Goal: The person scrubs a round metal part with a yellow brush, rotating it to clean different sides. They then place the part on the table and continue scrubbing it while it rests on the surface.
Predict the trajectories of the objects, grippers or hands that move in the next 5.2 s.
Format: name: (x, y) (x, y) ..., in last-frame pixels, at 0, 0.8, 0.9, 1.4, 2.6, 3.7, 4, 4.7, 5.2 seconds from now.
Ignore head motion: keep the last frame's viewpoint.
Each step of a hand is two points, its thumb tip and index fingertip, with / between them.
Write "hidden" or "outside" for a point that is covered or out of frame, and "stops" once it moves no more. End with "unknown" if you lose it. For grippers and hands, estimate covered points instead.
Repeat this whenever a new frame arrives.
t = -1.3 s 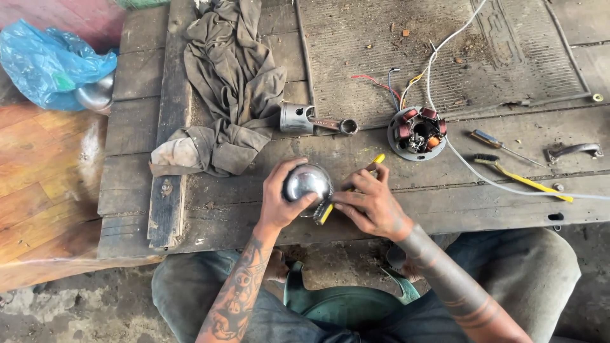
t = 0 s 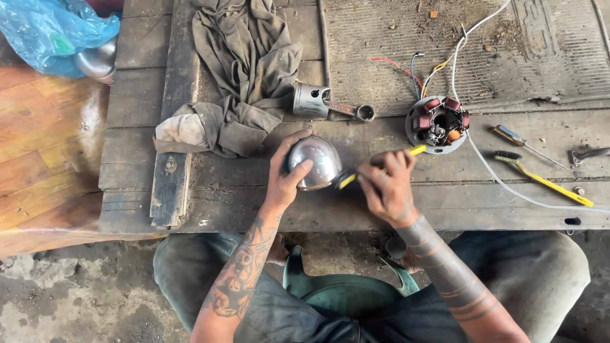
yellow wire brush: (379, 167) (364, 181) (378, 168) (383, 167) (373, 175) (383, 165) (384, 163) (381, 169) (379, 179)
left hand: (314, 163)/(312, 137) (312, 166)/(311, 140) (308, 163)/(309, 137) (316, 165)/(315, 141) (313, 163)/(313, 138) (309, 156)/(312, 131) (300, 152)/(308, 127) (296, 155)/(312, 140) (313, 165)/(318, 142)
right hand: (357, 180)/(357, 176) (349, 190)/(349, 185) (353, 183)/(352, 176) (358, 175)/(357, 171) (352, 179)/(350, 173) (361, 169)/(361, 164) (358, 175)/(357, 172) (354, 184)/(352, 178) (352, 190)/(350, 183)

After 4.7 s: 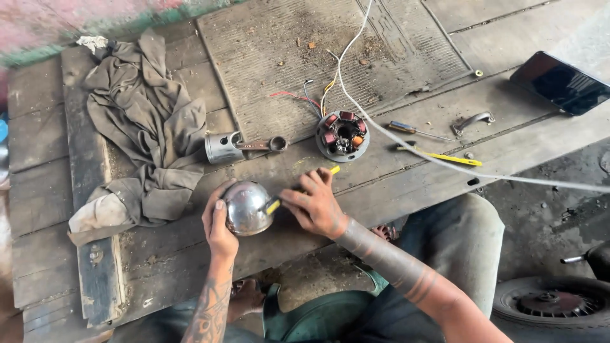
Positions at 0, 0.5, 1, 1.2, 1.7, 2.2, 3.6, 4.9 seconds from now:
round shiny metal dome: (248, 208) (248, 208) (248, 208) (248, 208) (243, 196) (248, 197) stops
yellow wire brush: (302, 189) (303, 198) (298, 207) (301, 198) (299, 191) (305, 188) (309, 186) (311, 184)
left hand: (219, 201)/(233, 182) (236, 205)/(237, 182) (228, 204)/(235, 182) (234, 209)/(236, 181) (240, 203)/(226, 174) (249, 208)/(234, 176) stops
right hand: (281, 211)/(280, 205) (282, 216)/(279, 211) (284, 216)/(282, 214) (285, 213)/(283, 210) (284, 200)/(280, 198) (288, 197)/(283, 193) (292, 200)/(289, 200) (289, 198)/(289, 195)

